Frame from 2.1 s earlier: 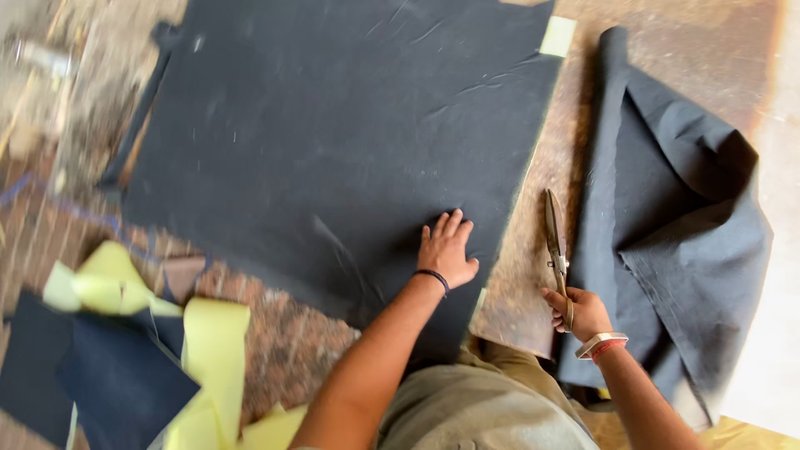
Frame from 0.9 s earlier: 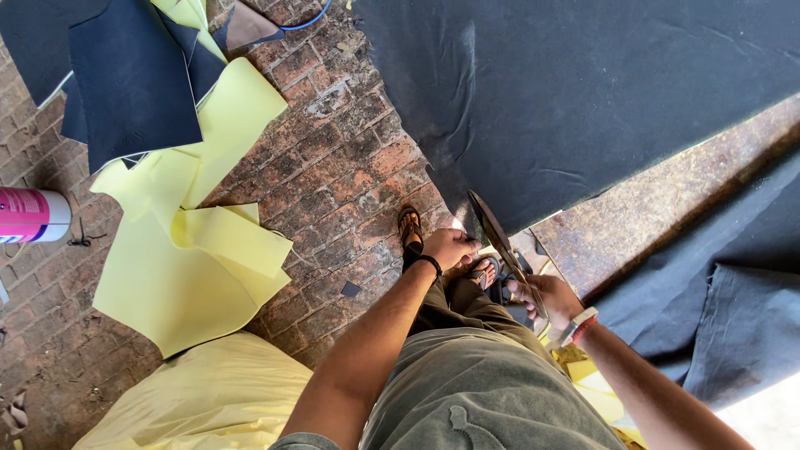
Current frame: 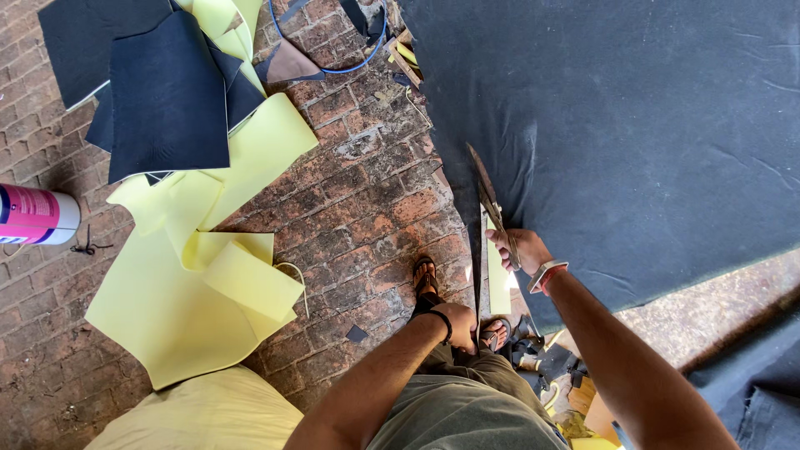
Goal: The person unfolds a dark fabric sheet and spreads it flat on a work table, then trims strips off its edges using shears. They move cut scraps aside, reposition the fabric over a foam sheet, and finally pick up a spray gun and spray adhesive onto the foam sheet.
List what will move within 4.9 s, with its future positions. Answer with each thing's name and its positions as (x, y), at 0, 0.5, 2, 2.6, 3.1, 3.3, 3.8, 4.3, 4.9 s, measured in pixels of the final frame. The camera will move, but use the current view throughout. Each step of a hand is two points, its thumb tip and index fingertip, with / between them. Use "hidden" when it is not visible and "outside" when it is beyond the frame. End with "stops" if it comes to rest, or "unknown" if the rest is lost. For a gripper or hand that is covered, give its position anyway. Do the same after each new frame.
large metal shears: (492, 210) (485, 204) (387, 25) (392, 45) (563, 205) (590, 268) (749, 393) outside (624, 312)
large black fabric-covered foam panel: (612, 144) (553, 6) (553, 6) (553, 6) (553, 6) (620, 101) (745, 16) (586, 17) (621, 128)
narrow black fabric strip: (476, 275) (461, 211) (396, 146) (328, 202) hidden hidden hidden hidden hidden
left hand: (471, 355)/(461, 343) (456, 221)/(444, 199) (396, 218)/(389, 205) (324, 184)/(313, 175) (458, 178)/(460, 184) (502, 191)/(504, 200) outside/(799, 103) outside (423, 153)/(430, 167)
right hand: (486, 233)/(499, 251) (479, 227)/(486, 245) (384, 43)/(399, 65) (396, 76)/(405, 95) (536, 222)/(526, 246) (560, 278)/(542, 297) (666, 391)/(635, 390) outside (584, 328)/(567, 345)

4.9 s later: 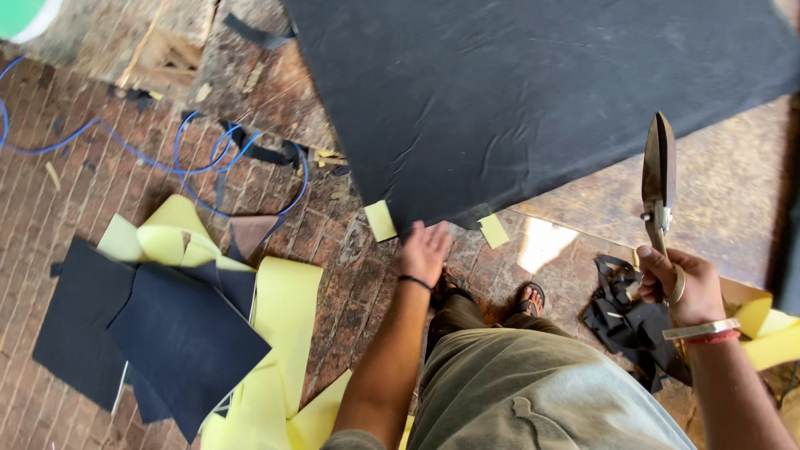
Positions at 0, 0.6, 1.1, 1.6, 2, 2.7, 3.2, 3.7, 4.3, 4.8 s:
large metal shears: (658, 212) (587, 213) (580, 236) (650, 255) (659, 281) (617, 283) (493, 241) (459, 227) (416, 212) (274, 173)
large black fabric-covered foam panel: (525, 81) (494, 105) (469, 99) (463, 111) (490, 157) (533, 146) (495, 90) stops
narrow black fabric strip: hidden hidden hidden hidden hidden hidden (530, 272) (443, 252) (404, 223) (349, 222)
left hand: (411, 220)/(421, 221) (388, 226)/(388, 231) (379, 196)/(376, 202) (507, 231)/(505, 236) (533, 263)/(530, 274) (574, 283)/(570, 292) (572, 306)/(558, 312) (437, 231)/(422, 232) (426, 228)/(423, 233) (408, 267)/(398, 276)
right hand: (642, 248)/(641, 269) (584, 248)/(585, 267) (575, 271)/(577, 291) (637, 290)/(639, 307) (694, 317)/(683, 311) (642, 305)/(639, 304) (504, 254)/(523, 258) (491, 244)/(509, 248) (449, 232)/(463, 236) (312, 191)/(333, 196)

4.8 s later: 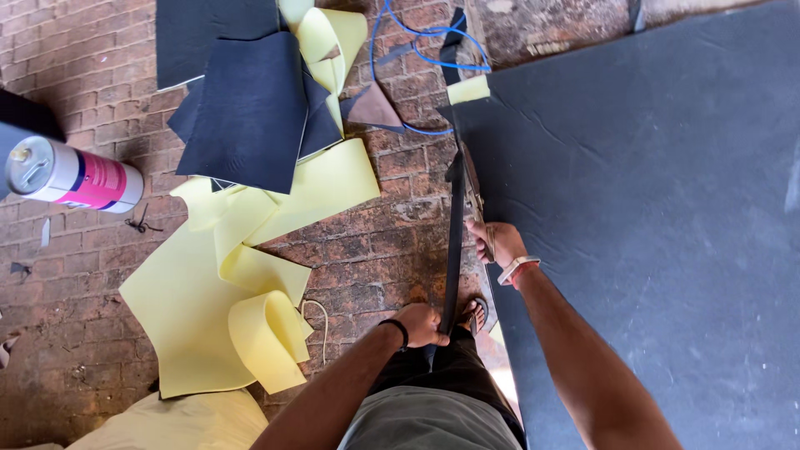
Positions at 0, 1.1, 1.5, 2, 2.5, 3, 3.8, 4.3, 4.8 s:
large metal shears: (474, 200) (599, 273) (629, 279) (710, 304) (688, 270) stops
large black fabric-covered foam panel: (656, 225) (656, 225) (670, 228) (640, 208) stops
narrow black fabric strip: (452, 256) (398, 210) (447, 206) (510, 202) (556, 206) (498, 172) (496, 178) (498, 181) (476, 184)
left hand: (446, 344)/(430, 334) (442, 189)/(425, 199) (498, 174)/(492, 182) (526, 196)/(512, 199) (548, 211)/(545, 210) (495, 106)/(498, 105) (541, 175)/(548, 176) (536, 177)/(542, 176) (497, 188)/(536, 184)
right hand: (467, 219)/(474, 239) (582, 282)/(571, 299) (599, 297)/(584, 312) (652, 320)/(641, 336) (563, 210)/(565, 198) (511, 247)/(511, 255) (486, 178)/(478, 174) (480, 182)/(475, 180) (480, 185)/(471, 180)

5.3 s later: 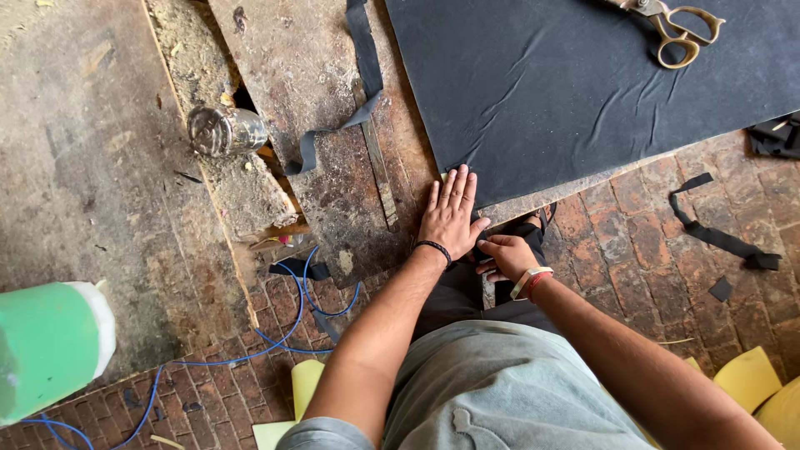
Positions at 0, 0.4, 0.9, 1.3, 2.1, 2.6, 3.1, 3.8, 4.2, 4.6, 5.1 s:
large metal shears: (655, 13) (655, 13) (655, 13) outside (579, 94) (510, 171) (551, 56) (545, 74) stops
narrow black fabric strip: (479, 247) (480, 235) (496, 226) (480, 218) (448, 202) (453, 204) (446, 187) (444, 172) (445, 182) (441, 193) (445, 197)
left hand: (489, 218)/(471, 171) (469, 211)/(446, 173) (485, 208)/(465, 165) (481, 203)/(451, 168) (442, 200)/(432, 210) (450, 206)/(441, 214) (438, 182)/(427, 178) (439, 165)/(414, 170) (454, 193)/(438, 199) (454, 210)/(442, 223) (449, 221)/(446, 228)
right hand: (480, 241)/(475, 247) (493, 250)/(491, 249) (531, 207)/(537, 213) (669, 32)/(676, 11) (609, 114)/(611, 121) (547, 178)/(561, 170) (568, 98)/(587, 96) (483, 169)/(446, 154) (471, 178)/(429, 164) (472, 185)/(430, 180) (541, 139)/(524, 119)

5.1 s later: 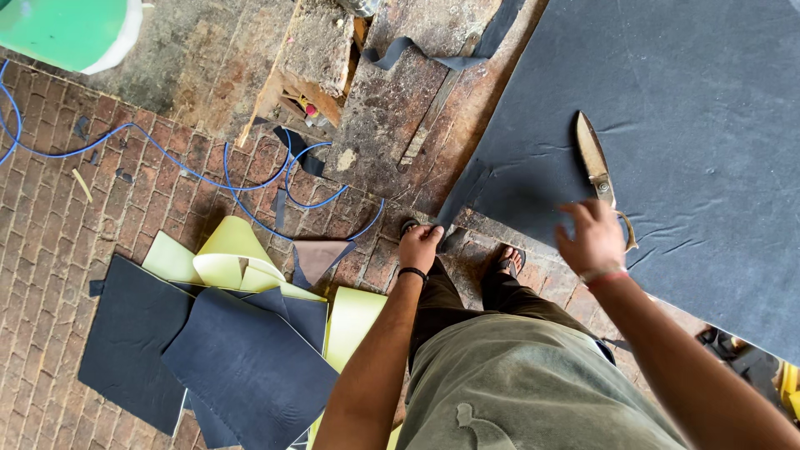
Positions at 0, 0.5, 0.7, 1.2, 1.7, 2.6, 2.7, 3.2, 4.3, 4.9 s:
large metal shears: (601, 185) (606, 186) (611, 184) (565, 238) (460, 205) (401, 161) (401, 161) (401, 161) (401, 161) hidden
large black fabric-covered foam panel: (662, 156) (662, 156) (662, 156) (662, 156) (662, 156) (662, 156) (662, 156) (779, 208) (776, 214) (698, 419)
narrow black fabric strip: (455, 206) (440, 214) (435, 217) (431, 226) (410, 216) hidden hidden hidden hidden hidden
left hand: (442, 225)/(435, 228) (431, 236)/(428, 239) (428, 240)/(426, 241) (428, 248)/(422, 243) (400, 228)/(394, 228) (386, 180)/(391, 173) (412, 182)/(417, 176) (475, 235)/(482, 225) (580, 263)/(627, 244) outside
right hand: (556, 228)/(559, 204) (598, 236)/(620, 210) (606, 230)/(614, 219) (565, 274)/(569, 275) (463, 232)/(471, 241) (448, 201)/(494, 172) (440, 206)/(492, 176) (599, 301)/(614, 294) (765, 345)/(735, 341) outside

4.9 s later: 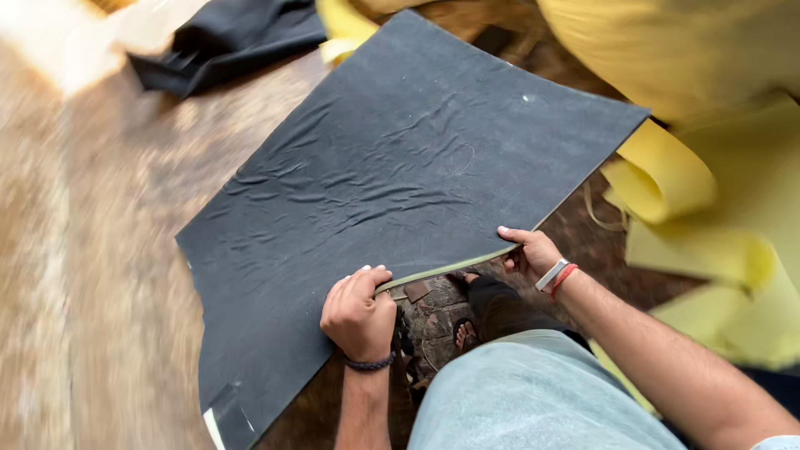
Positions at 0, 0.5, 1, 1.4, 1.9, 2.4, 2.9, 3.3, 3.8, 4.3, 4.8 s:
large black fabric-covered foam panel: (388, 188) (642, 309) outside outside outside stops
yellow foam sheet with dark backing: (738, 188) (738, 188) (738, 188) (738, 188) (738, 188) (738, 188) (738, 188) (738, 188) (738, 188) outside outside
left hand: (367, 285)/(381, 274) (630, 350)/(655, 360) (758, 387)/(770, 391) (646, 337)/(650, 329) (653, 248)/(653, 243) (714, 225)/(712, 223) (766, 164)/(757, 163) (726, 171)/(721, 168) (743, 145)/(741, 142) (774, 146)/(771, 144) (792, 240)/(797, 244)
right hand: (502, 230)/(501, 243) (757, 435)/(741, 442) outside outside (773, 341)/(789, 345) outside outside outside (746, 239)/(736, 236) (788, 260)/(775, 259) outside

